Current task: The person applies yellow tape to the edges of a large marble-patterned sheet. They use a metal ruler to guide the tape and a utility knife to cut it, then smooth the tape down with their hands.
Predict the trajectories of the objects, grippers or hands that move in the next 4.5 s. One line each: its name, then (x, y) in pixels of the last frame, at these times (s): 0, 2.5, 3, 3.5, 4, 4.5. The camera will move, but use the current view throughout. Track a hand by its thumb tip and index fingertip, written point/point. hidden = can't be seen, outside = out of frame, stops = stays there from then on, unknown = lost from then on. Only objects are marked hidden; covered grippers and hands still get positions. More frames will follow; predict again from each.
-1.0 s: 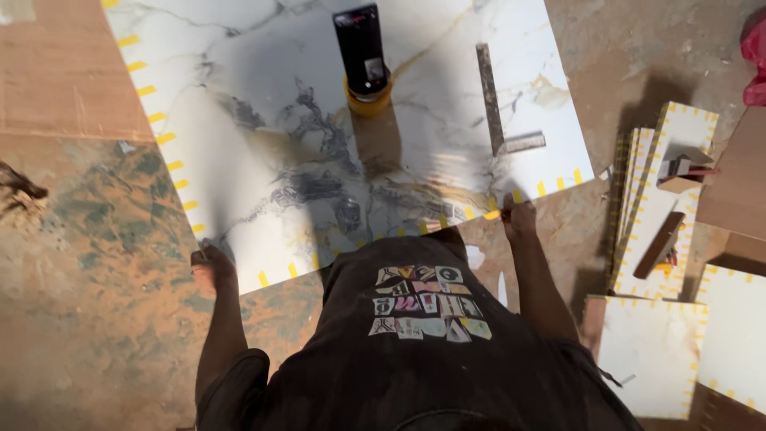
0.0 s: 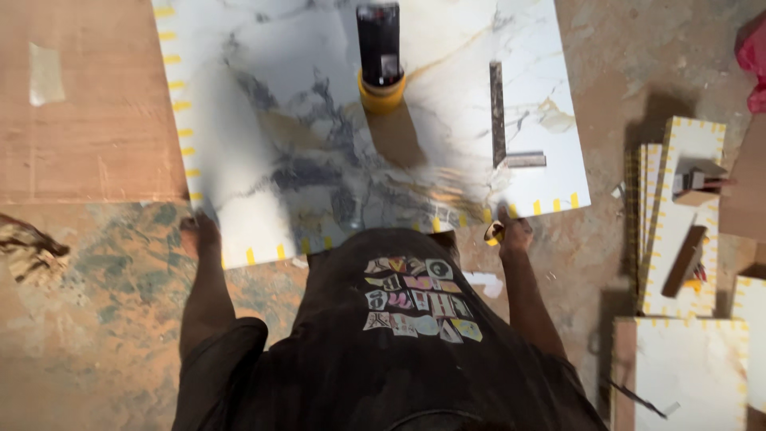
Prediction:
metal try square: (499, 129) (447, 108) (387, 193) (378, 207) (385, 223) (386, 224)
thin yellow tape roll: (494, 232) (565, 8) (515, 73) stops
large marble-patterned sheet: (371, 120) (452, 103) stops
left hand: (198, 198)/(197, 211) (447, 112)/(420, 102) (411, 205)/(398, 213) (410, 205)/(400, 209) (418, 210)/(413, 222) (418, 213)/(419, 224)
right hand: (502, 201)/(503, 202) (551, 39)/(547, 28) (437, 210)/(433, 190) (417, 46)/(402, 26) unknown

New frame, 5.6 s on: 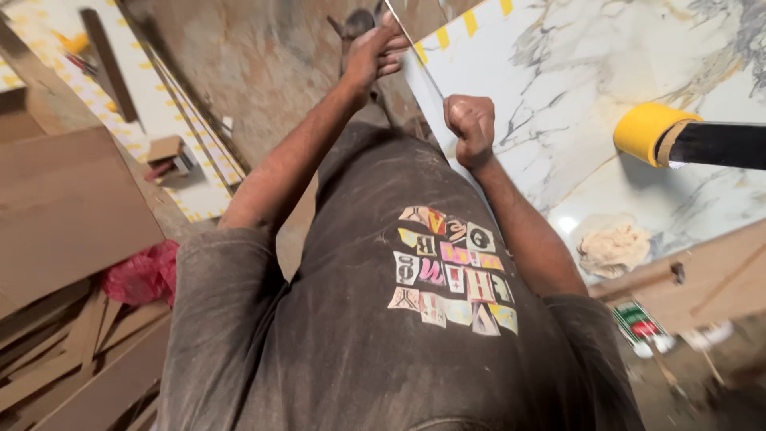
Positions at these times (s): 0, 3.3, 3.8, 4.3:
metal try square: (413, 50) (427, 124) (436, 134) (431, 153)
right hand: (458, 109)/(467, 132) (452, 155)/(458, 155) (472, 175)/(483, 188) (454, 196)/(469, 197)

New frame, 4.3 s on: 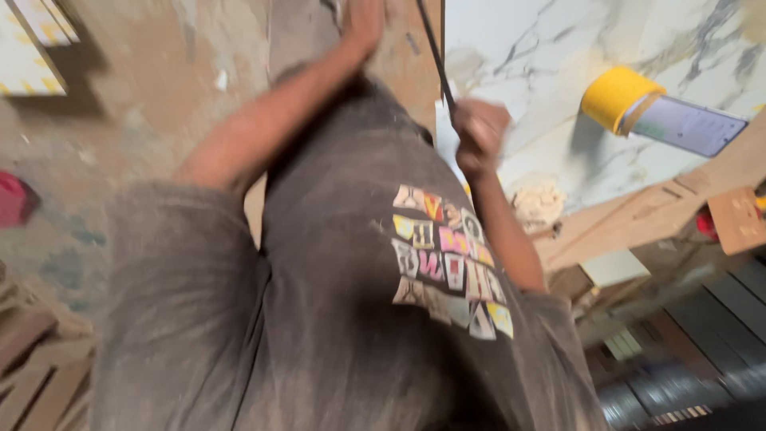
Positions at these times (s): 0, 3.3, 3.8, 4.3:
metal try square: (438, 62) (438, 109) (435, 140) (419, 181)
left hand: outside (421, 57)/(417, 63) unknown
right hand: (461, 128)/(467, 133) (465, 155)/(462, 173) (448, 183)/(450, 190) (431, 228)/(444, 227)

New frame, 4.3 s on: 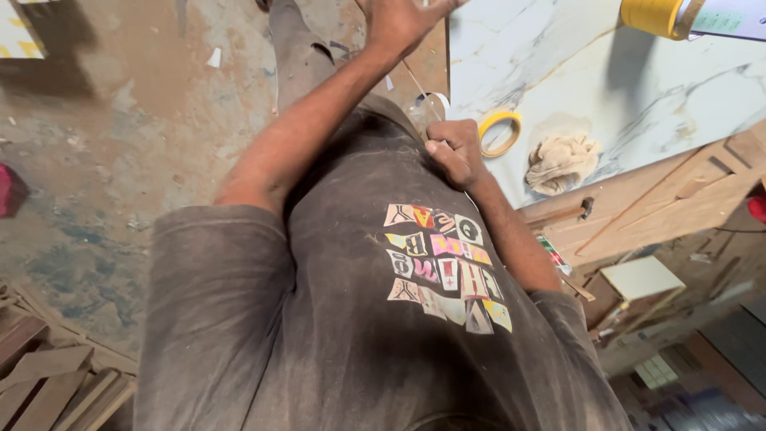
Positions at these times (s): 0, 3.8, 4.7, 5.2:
metal try square: (415, 81) (461, 233) (498, 219) (558, 138)
dark-handled scissors: hidden hidden (370, 158) outside
left hand: (451, 8)/outside (428, 154)/(426, 152) (385, 160)/(374, 144) outside
right hand: (434, 146)/(451, 150) (493, 256)/(488, 266) (511, 225)/(509, 227) (503, 135)/(514, 145)

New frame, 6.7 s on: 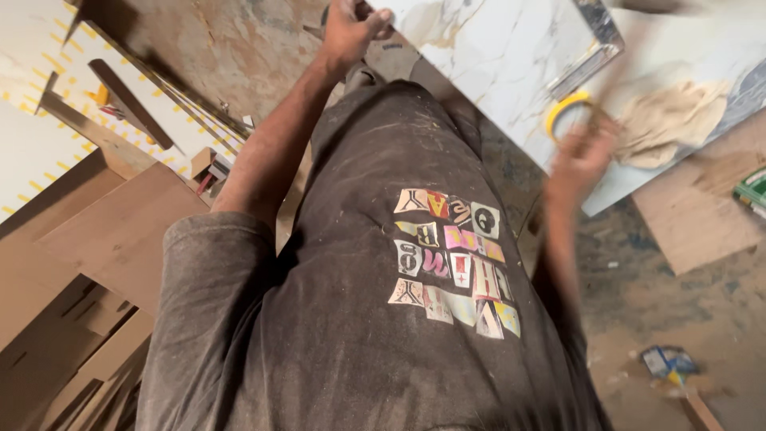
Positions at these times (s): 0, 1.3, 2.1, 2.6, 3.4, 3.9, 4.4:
wooden-handled hammer: (613, 78) (439, 76) (458, 61) (446, 44) (433, 45) (432, 42) (443, 50)
right hand: (583, 132)/(603, 119) (445, 122)/(451, 96) (429, 98)/(468, 92) (425, 47)/(457, 27) (412, 43)/(439, 35) (417, 44)/(439, 33) (442, 75)/(459, 72)

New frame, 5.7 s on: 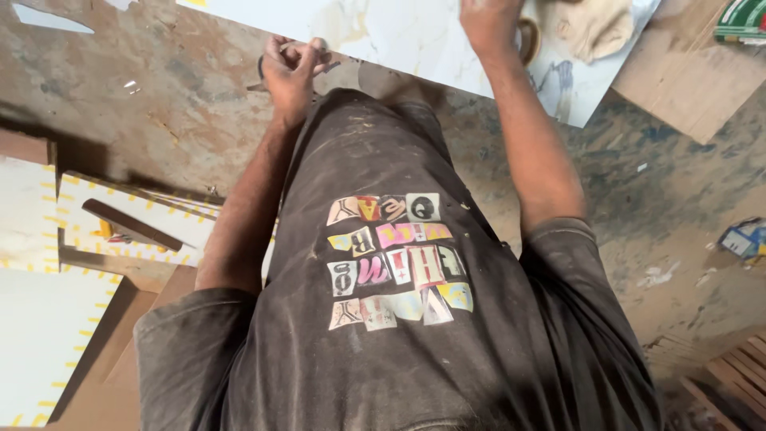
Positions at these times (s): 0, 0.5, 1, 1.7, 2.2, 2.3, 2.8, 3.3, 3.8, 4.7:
thin yellow tape roll: (527, 41) (482, 70) (317, 100) (328, 49) (323, 53) (314, 75) (314, 79) (314, 109) (225, 56) (229, 48)
dark-handled scissors: (263, 74) (293, 101) hidden hidden hidden hidden hidden hidden hidden hidden
left hand: (313, 39)/(299, 33) (313, 98)/(300, 87) (304, 125)/(299, 84) unknown

